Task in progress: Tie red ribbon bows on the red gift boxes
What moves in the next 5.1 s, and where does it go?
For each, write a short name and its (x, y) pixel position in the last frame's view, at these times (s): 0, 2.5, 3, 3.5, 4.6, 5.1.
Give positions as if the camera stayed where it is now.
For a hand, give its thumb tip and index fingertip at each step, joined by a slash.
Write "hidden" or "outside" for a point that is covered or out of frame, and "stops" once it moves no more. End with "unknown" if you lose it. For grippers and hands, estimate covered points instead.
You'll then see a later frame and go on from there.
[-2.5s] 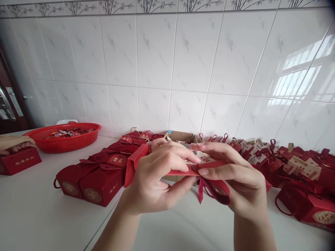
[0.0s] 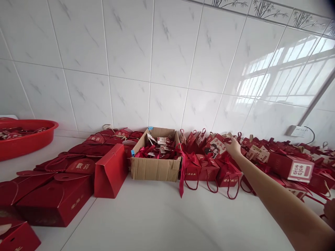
red folded gift pouch: (111, 171) (111, 171) (111, 171) (88, 189) hidden hidden
right hand: (224, 140)/(226, 139) (191, 163)/(196, 159) unknown

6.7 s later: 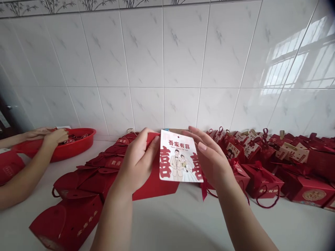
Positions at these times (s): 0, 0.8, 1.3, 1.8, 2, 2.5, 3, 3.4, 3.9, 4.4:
red folded gift pouch: (156, 171) (174, 173) (174, 173) (173, 173) (175, 172) (155, 165) (150, 172) (152, 173) (148, 181) (159, 219)
white wedding couple card: (179, 158) (185, 159) (185, 159) (185, 160) (186, 159) (162, 150) (162, 154) (163, 156) (157, 166) (188, 227)
dark red handle strap: hidden hidden hidden hidden hidden hidden hidden (217, 150) (199, 157) (224, 204)
red satin ribbon: (204, 190) (204, 190) (204, 190) (204, 190) (204, 190) (204, 190) (204, 174) (218, 164) (211, 228) (211, 228)
left hand: (163, 137)/(162, 143) (182, 142)/(176, 139) (182, 142)/(178, 139) (184, 143)/(179, 142) (187, 145)/(178, 141) (162, 134)/(148, 135) (158, 137)/(145, 135) (161, 137)/(148, 135) (153, 145)/(141, 137) (193, 216)/(190, 151)
right hand: (195, 145)/(191, 130) (198, 145)/(199, 142) (196, 144)/(196, 143) (197, 144)/(197, 144) (196, 144)/(197, 143) (222, 146)/(218, 144) (211, 170)/(210, 168) (224, 156)/(221, 155) (213, 160)/(207, 162) (230, 175)/(227, 180)

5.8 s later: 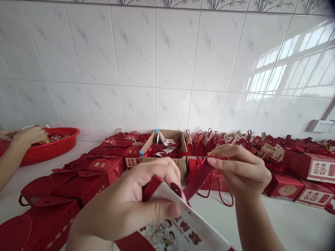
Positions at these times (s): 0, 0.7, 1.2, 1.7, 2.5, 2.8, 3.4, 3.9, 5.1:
red folded gift pouch: (165, 227) (169, 217) (169, 217) (155, 185) (179, 174) (180, 172) (200, 174) (196, 164) (195, 172)
white wedding couple card: (181, 224) (179, 209) (180, 207) (161, 170) (182, 169) (186, 166) (203, 172) (199, 162) (197, 175)
dark red handle strap: (196, 181) (188, 175) (189, 167) (259, 170) (193, 202) (189, 193) (192, 200) (178, 189) (175, 182)
left hand: (188, 211)/(185, 207) (185, 190)/(182, 187) (184, 189)/(183, 187) (164, 155)/(158, 156) (183, 163)/(186, 166) (183, 164)/(187, 163) (185, 177)/(198, 178) (160, 172)/(171, 172) (187, 177)/(193, 177)
right hand: (211, 161)/(212, 163) (191, 182)/(184, 186) (199, 167)/(187, 172) (236, 150)/(248, 149) (193, 170)/(190, 171) (194, 170)/(190, 170) (196, 174)/(206, 161) (199, 172)/(209, 172) (189, 192)/(199, 186)

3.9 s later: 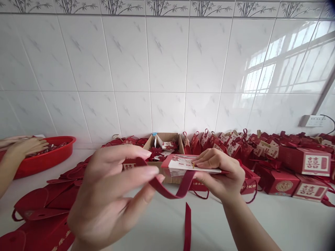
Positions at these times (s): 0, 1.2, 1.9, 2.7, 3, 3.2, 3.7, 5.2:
red folded gift pouch: (188, 167) (189, 175) (184, 168) (183, 168) (182, 168) (182, 168) (182, 170) (212, 151)
white wedding couple card: (191, 165) (189, 178) (184, 172) (185, 173) (184, 172) (184, 172) (187, 168) (212, 149)
dark red handle strap: (170, 194) (168, 186) (175, 208) (177, 208) (176, 205) (176, 200) (177, 184) hidden
left hand: (152, 177)/(159, 177) (180, 180)/(185, 180) (169, 190)/(187, 192) (175, 191)/(184, 171) (175, 190)/(179, 166) (175, 188)/(179, 167) (175, 178)/(179, 164) unknown
right hand: (192, 175)/(202, 174) (182, 195)/(192, 188) (184, 194)/(189, 185) (184, 191)/(186, 179) (183, 189)/(186, 179) (181, 185)/(185, 177) (179, 172)/(184, 171) (212, 147)/(215, 145)

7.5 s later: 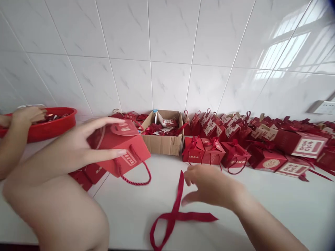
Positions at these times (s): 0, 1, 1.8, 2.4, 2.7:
red satin ribbon: (174, 216) hidden (197, 191) stops
red gift box with rope handle: (120, 148) (160, 184) (160, 188) (162, 189) (162, 191)
left hand: (125, 148)/(122, 121) (159, 167)/(162, 161) (162, 169)/(165, 165) (165, 176)/(170, 169) (166, 179)/(172, 172)

